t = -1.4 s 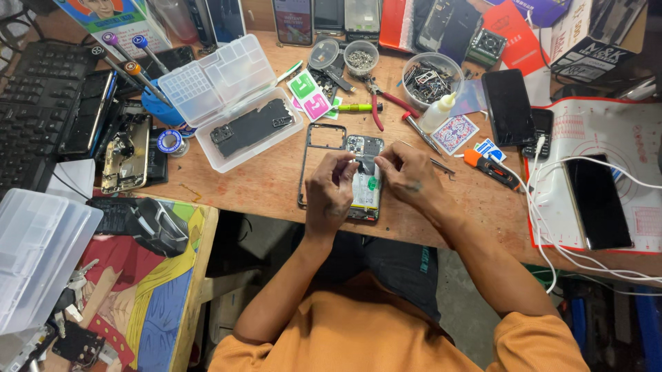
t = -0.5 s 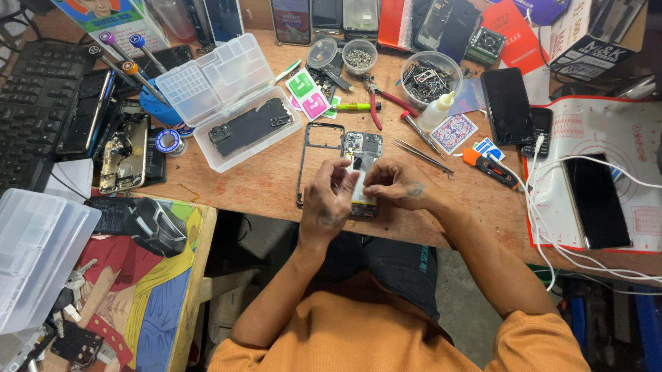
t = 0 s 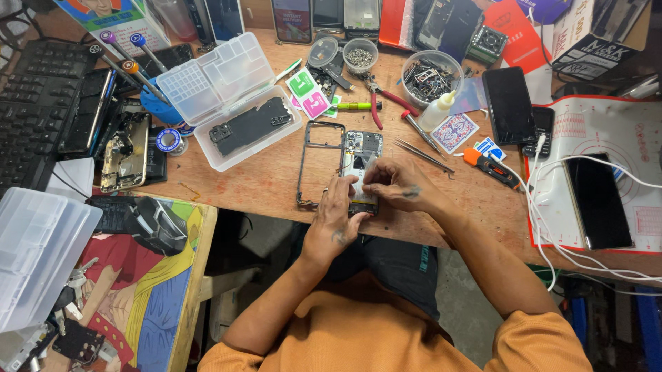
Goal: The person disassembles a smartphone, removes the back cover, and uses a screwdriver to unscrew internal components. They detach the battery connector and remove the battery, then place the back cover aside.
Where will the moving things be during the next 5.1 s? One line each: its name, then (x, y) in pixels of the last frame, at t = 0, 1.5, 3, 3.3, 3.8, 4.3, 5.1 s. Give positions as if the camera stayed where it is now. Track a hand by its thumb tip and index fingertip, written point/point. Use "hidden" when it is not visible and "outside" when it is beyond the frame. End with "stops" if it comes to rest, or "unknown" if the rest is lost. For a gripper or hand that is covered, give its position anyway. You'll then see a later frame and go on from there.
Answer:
clear plastic film piece: (359, 185) (399, 177) hidden hidden hidden hidden hidden
left hand: (366, 215)/(355, 180) (375, 167)/(362, 166) (353, 166)/(349, 164) (346, 166)/(343, 168) (342, 170)/(335, 172) (345, 171)/(342, 170) (342, 170)/(334, 170)
right hand: (367, 190)/(368, 185) (410, 167)/(403, 167) (380, 180)/(364, 166) (379, 178)/(365, 165) (379, 178)/(365, 165) (369, 165)/(358, 150) (366, 169)/(352, 154)

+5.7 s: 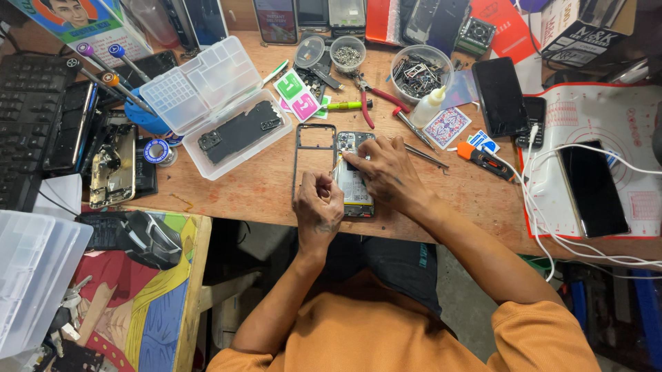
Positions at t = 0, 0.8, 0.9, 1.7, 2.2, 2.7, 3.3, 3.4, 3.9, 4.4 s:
clear plastic film piece: (335, 170) (328, 169) (325, 168) (323, 168) (307, 167) hidden hidden hidden hidden (341, 174)
left hand: (335, 181)/(328, 182) (321, 172)/(313, 178) (317, 170)/(309, 175) (315, 169)/(308, 174) (311, 153)/(308, 162) (326, 164)/(323, 165) (328, 162)/(328, 161) (329, 160)/(329, 159) (320, 157)/(320, 153) (345, 165)/(352, 160)
right hand: (359, 171)/(344, 155) (359, 170)/(344, 155) (360, 171)/(343, 155) (361, 170)/(344, 155) (360, 170)/(345, 155) (359, 172)/(340, 164) (361, 177)/(341, 169) (361, 177)/(341, 169) (360, 176)/(342, 168) (374, 173)/(370, 160)

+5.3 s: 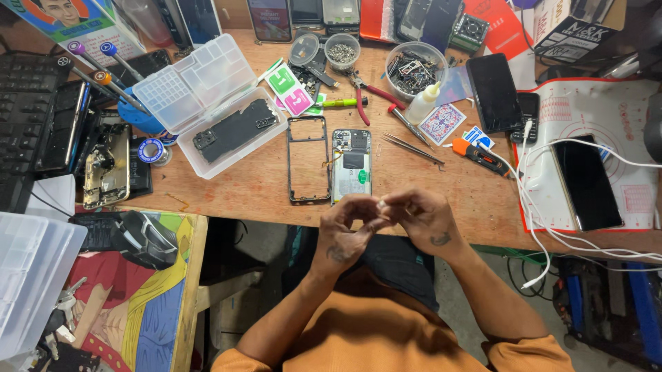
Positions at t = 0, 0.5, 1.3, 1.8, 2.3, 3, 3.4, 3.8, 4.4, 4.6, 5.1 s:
black motherboard cover plate: (352, 145) (352, 145) (352, 145) (352, 145) (352, 145) (341, 142) (341, 140) (343, 138) (340, 119) (341, 117) (322, 99)
left hand: (386, 222)/(379, 205) (344, 229)/(321, 247) (331, 167)/(326, 156) (356, 181)/(331, 142) (358, 183)/(329, 140) (355, 182)/(328, 138) (354, 182)/(327, 137) (337, 147)/(326, 121) (330, 118)/(333, 113) (328, 118)/(331, 113) (306, 108)/(306, 104)
right hand: (387, 210)/(388, 201) (344, 240)/(352, 245) (345, 231)/(347, 227) (348, 149)/(348, 134) (346, 147)/(346, 136) (350, 151)/(343, 140) (348, 146)/(347, 140) (352, 136)/(348, 128) (354, 119)/(350, 110) (361, 119)/(354, 111) (364, 124)/(376, 113)

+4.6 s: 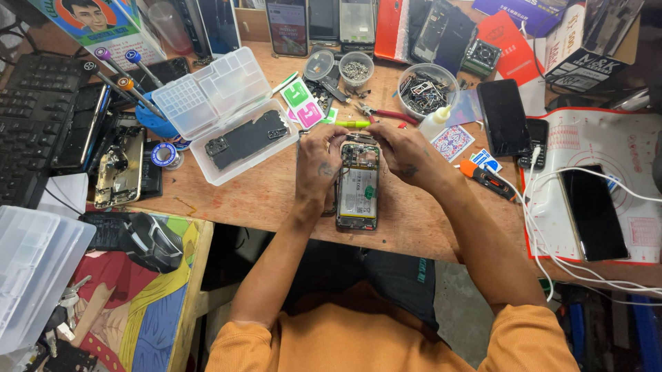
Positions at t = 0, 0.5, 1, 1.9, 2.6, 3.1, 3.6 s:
black motherboard cover plate: (356, 136) (339, 117) (337, 117) (332, 112) (306, 111) (261, 128) (262, 130)
red-handled cutting pliers: (376, 113) (377, 116) (384, 98) (368, 84) (375, 90) stops
left hand: (343, 135)/(346, 130) (322, 124)/(322, 121) (323, 123)/(323, 122) (321, 126)/(321, 119) (297, 127)/(295, 124) (267, 159)/(260, 143) (298, 159)/(300, 150)
right hand: (375, 139)/(369, 130) (377, 143)/(389, 133) (380, 123)/(385, 124) (358, 87)/(371, 92) (324, 111)/(322, 106) (273, 112)/(267, 105) (320, 113)/(314, 107)

